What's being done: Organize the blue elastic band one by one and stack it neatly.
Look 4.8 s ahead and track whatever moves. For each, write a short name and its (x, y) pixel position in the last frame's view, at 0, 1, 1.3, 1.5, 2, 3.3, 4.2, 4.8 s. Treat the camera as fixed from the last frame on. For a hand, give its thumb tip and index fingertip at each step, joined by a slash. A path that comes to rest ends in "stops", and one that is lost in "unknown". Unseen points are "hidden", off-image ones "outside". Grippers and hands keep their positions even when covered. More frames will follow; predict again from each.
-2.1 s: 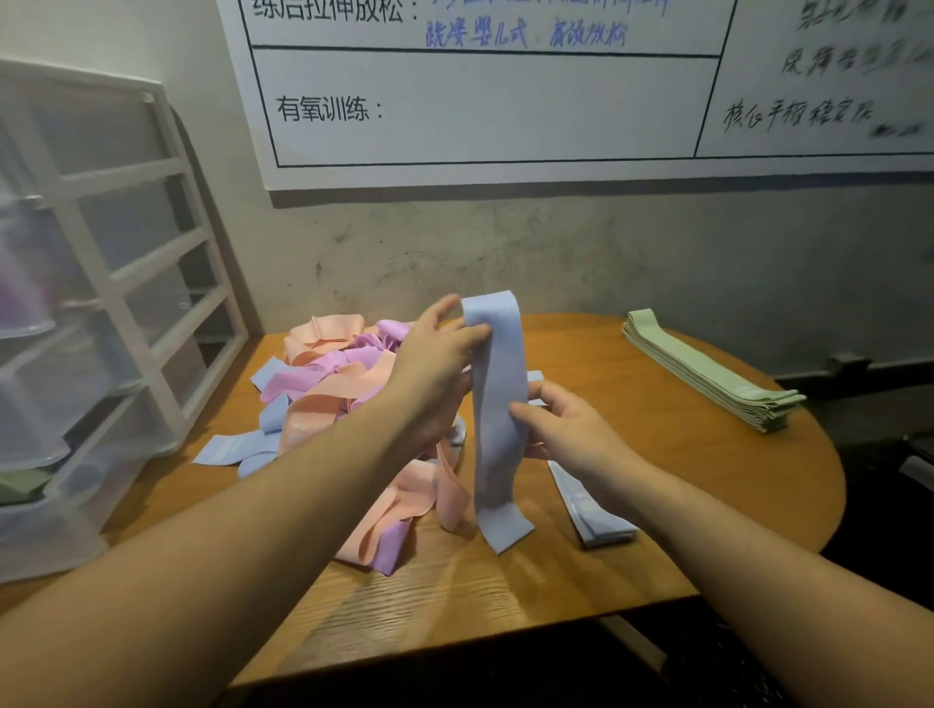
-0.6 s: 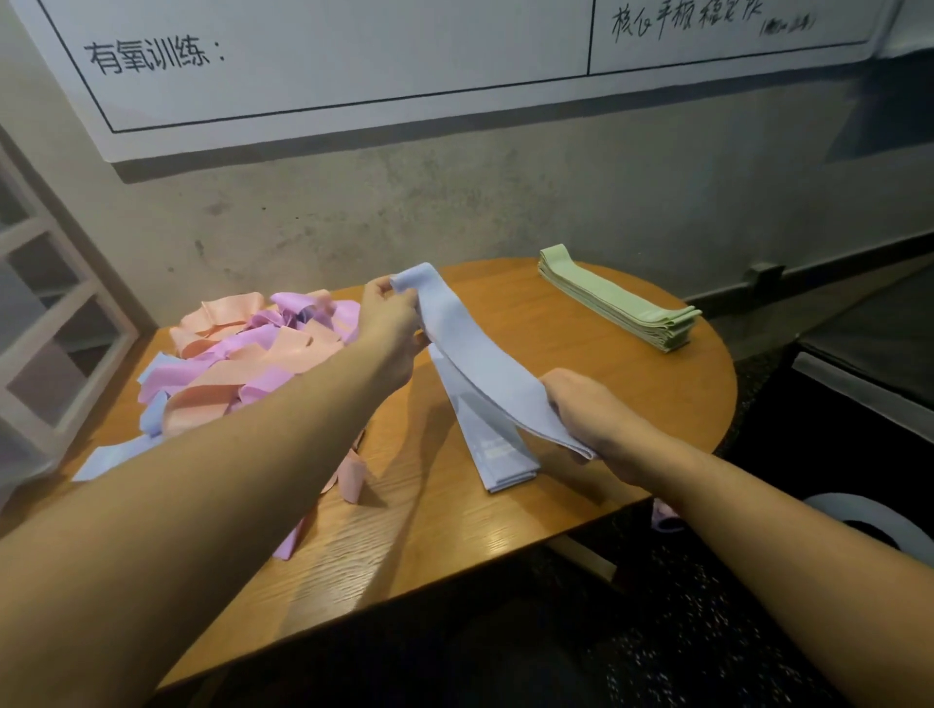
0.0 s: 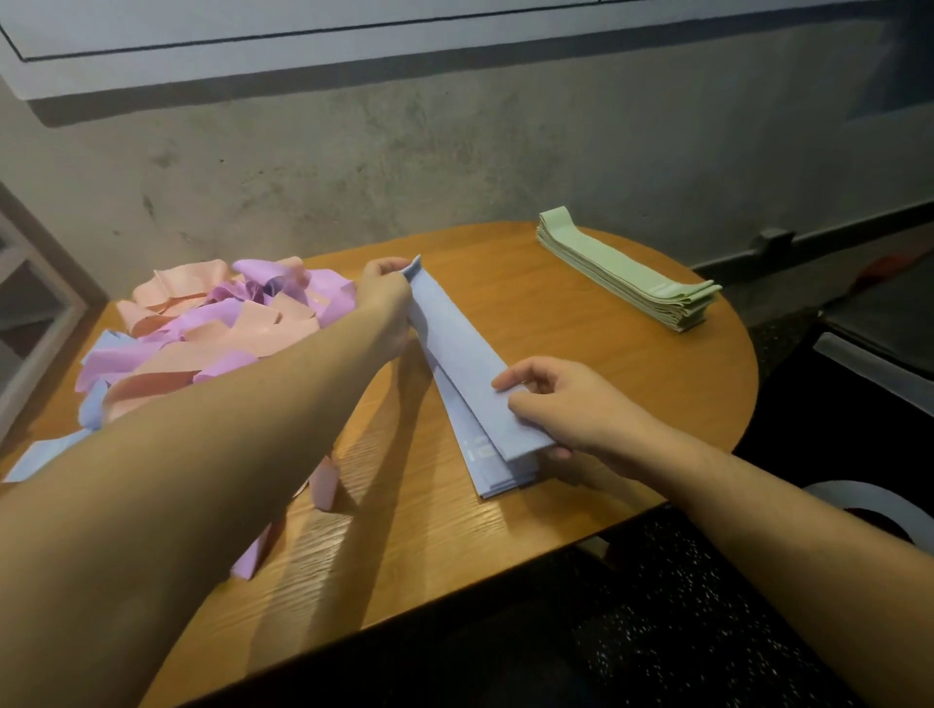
blue elastic band: (470, 365) (472, 391) (471, 393) (471, 389) (472, 471) stops
blue elastic band: (47, 454) (47, 454) (47, 454) (47, 454) (47, 454) (47, 454) (73, 439) (99, 434)
left hand: (409, 284)/(411, 269) (419, 298)/(422, 289) (410, 303)/(417, 295) (411, 298)/(415, 292) (402, 323)/(417, 317) (74, 423)/(94, 405) (23, 445)/outside (110, 459)/(81, 416)
right hand: (513, 397)/(494, 387) (510, 475)/(505, 453) (504, 482)/(497, 457) (503, 475)/(494, 455) (475, 416)/(469, 410) (140, 381)/(123, 379) (35, 437)/(73, 450) (25, 411)/(33, 422)

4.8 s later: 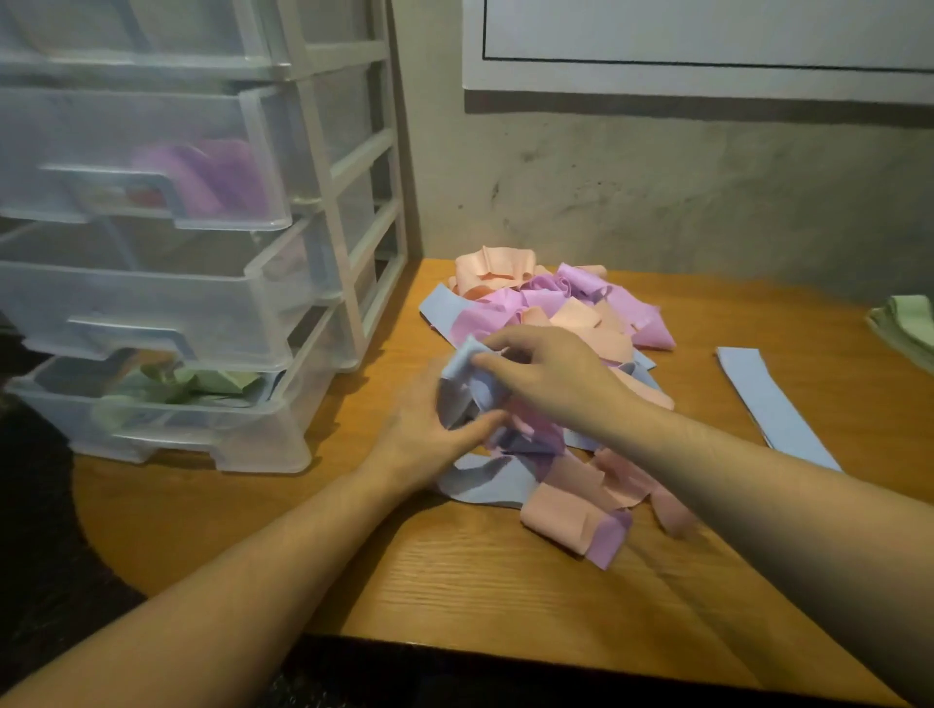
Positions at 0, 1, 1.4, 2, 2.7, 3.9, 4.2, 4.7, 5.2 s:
blue elastic band: (470, 380) (653, 408) (722, 415) (819, 516) (907, 533) (856, 435) (823, 439) (768, 457) (761, 466)
left hand: (506, 409)/(486, 363) (618, 466)/(619, 417) (618, 491)/(620, 445) (841, 452)/(882, 499) outside (839, 345)/(826, 322) (795, 353)/(787, 328) (751, 349)/(727, 334) (740, 356)/(728, 350)
right hand: (479, 349)/(472, 358) (679, 369)/(662, 371) (800, 371)/(774, 365) (925, 436)/(875, 422) outside outside outside/(932, 496) (878, 497)/(858, 477) (857, 514)/(841, 493)

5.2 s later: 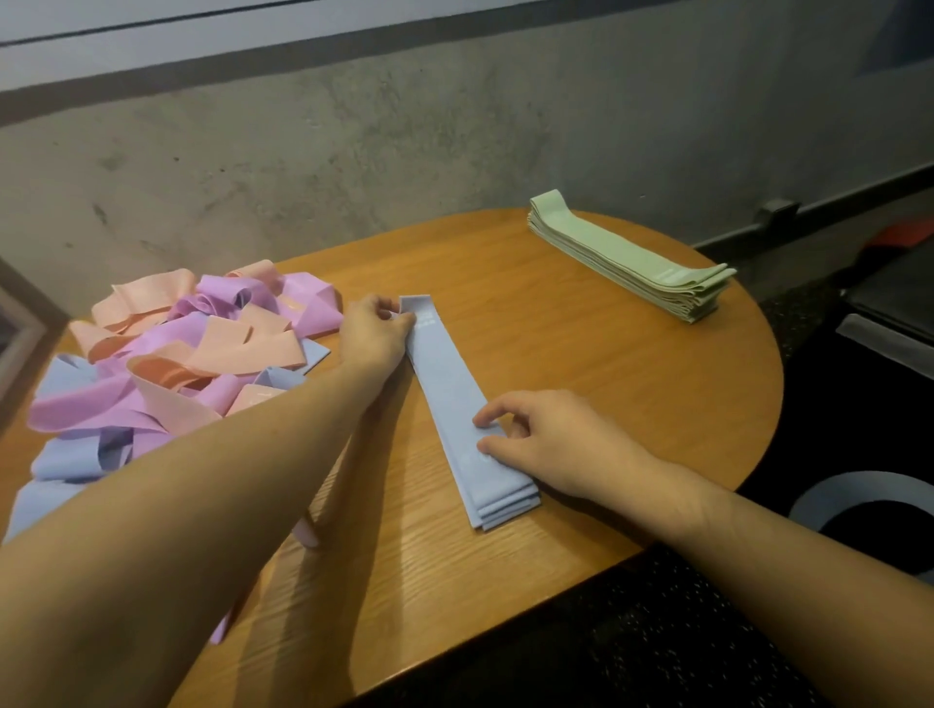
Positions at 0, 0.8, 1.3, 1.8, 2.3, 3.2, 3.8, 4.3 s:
blue elastic band: (455, 404) (459, 404) (460, 401) (431, 354) stops
blue elastic band: (41, 505) (41, 505) (41, 505) (41, 505) (41, 505) (118, 572) (101, 485) (134, 420)
left hand: (404, 307)/(395, 305) (406, 310)/(400, 295) (404, 311)/(402, 288) (309, 333)/(328, 318) (17, 510)/(34, 490) outside outside (92, 545)/(113, 510)
right hand: (478, 437)/(473, 419) (493, 513)/(480, 475) (496, 512)/(485, 486) (391, 482)/(403, 473) (206, 516)/(192, 509) (28, 523)/(4, 516) (67, 430)/(52, 435) (71, 338)/(77, 344)

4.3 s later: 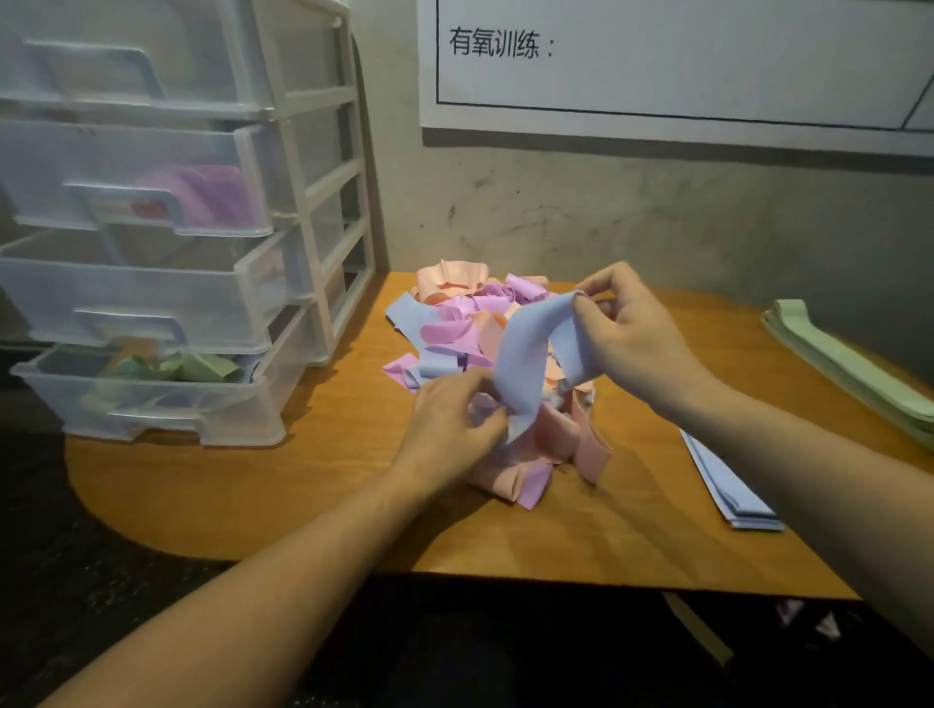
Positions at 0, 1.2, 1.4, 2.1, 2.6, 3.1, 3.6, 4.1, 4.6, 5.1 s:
blue elastic band: (531, 350) (674, 515) (682, 531) (717, 558) (640, 520) (686, 515) (683, 541) (695, 534) (705, 472) (727, 419)
left hand: (506, 411)/(505, 398) (568, 399)/(592, 383) (582, 398)/(599, 373) (663, 318)/(670, 331) (667, 347)/(713, 401) (657, 384)/(689, 401) (701, 405)/(699, 395) (730, 421)/(730, 387) (718, 345)/(726, 343) (683, 322)/(674, 314)
right hand: (577, 292)/(576, 296) (757, 399)/(708, 400) (765, 431)/(721, 428) (703, 362)/(685, 430) (689, 421)/(670, 381) (706, 414)/(710, 412) (714, 412)/(708, 404) (740, 407)/(781, 391) (717, 451)/(716, 440) (775, 443)/(755, 421)

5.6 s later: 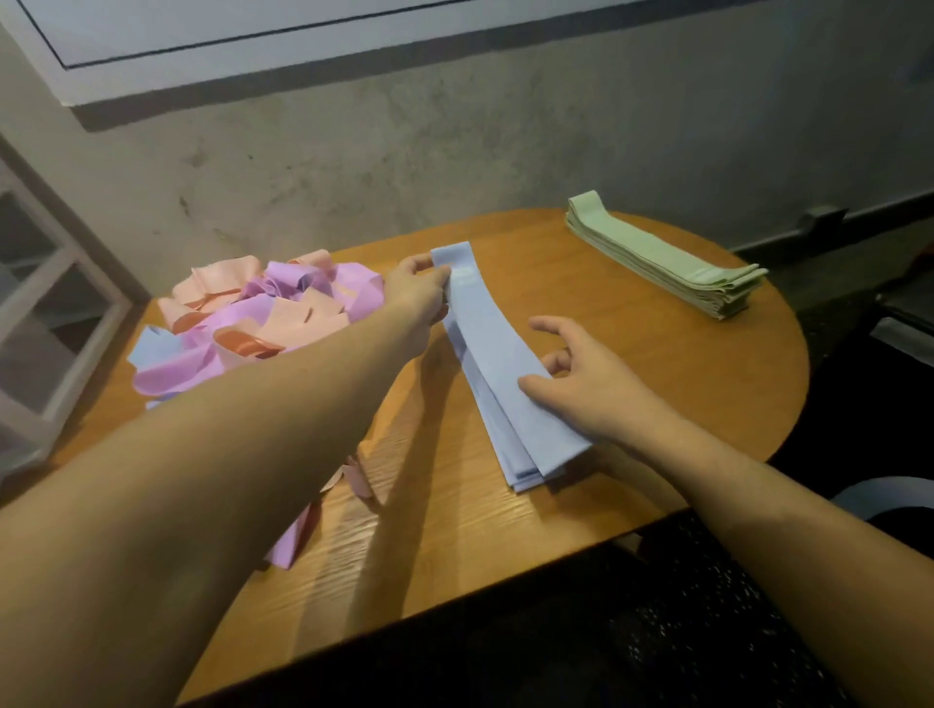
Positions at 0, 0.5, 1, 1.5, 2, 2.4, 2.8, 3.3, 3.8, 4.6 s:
blue elastic band: (505, 365) (505, 382) (503, 375) (515, 384) (495, 380) (490, 378) (461, 369) stops
blue elastic band: (177, 422) (177, 422) (177, 422) (177, 422) (177, 422) (177, 422) (177, 422) (177, 422) (177, 422) (112, 425)
left hand: (446, 274)/(445, 266) (454, 289)/(450, 272) (435, 295)/(437, 277) (483, 325)/(477, 315) (500, 393)/(488, 378) (509, 391)/(492, 370) (488, 387)/(483, 371) (300, 364)/(307, 349) (138, 474)/(117, 438) (166, 460)/(106, 382)
right hand: (524, 377)/(524, 322) (529, 403)/(524, 399) (540, 454)/(533, 438) (545, 399)/(538, 376) (526, 407)/(526, 382) (523, 401)/(505, 370) (541, 387)/(528, 354) (393, 399)/(372, 386) (205, 426)/(169, 410) (89, 437)/(109, 431)

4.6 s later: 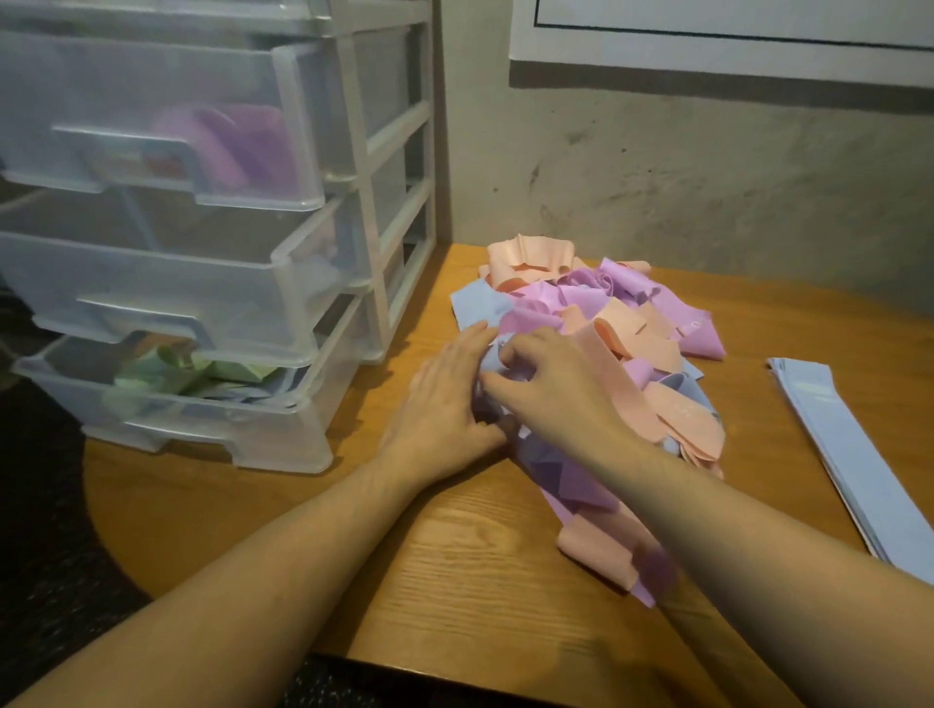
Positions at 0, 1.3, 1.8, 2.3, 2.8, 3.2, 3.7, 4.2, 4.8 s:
blue elastic band: (499, 372) (686, 481) (778, 515) (789, 574) (748, 527) (749, 531) (797, 468) (829, 544) outside
left hand: (512, 421)/(492, 327) (525, 443)/(525, 429) (781, 523)/(754, 463) (886, 550)/(842, 522) (843, 449)/(813, 465) (815, 437)/(814, 434) (749, 525)/(718, 455) (680, 538)/(677, 440) (660, 520)/(639, 475)
right hand: (488, 377)/(505, 379) (744, 485)/(734, 459) (837, 513)/(817, 454) (902, 519)/(880, 474) (863, 467)/(862, 450) (842, 494)/(885, 440) outside outside outside

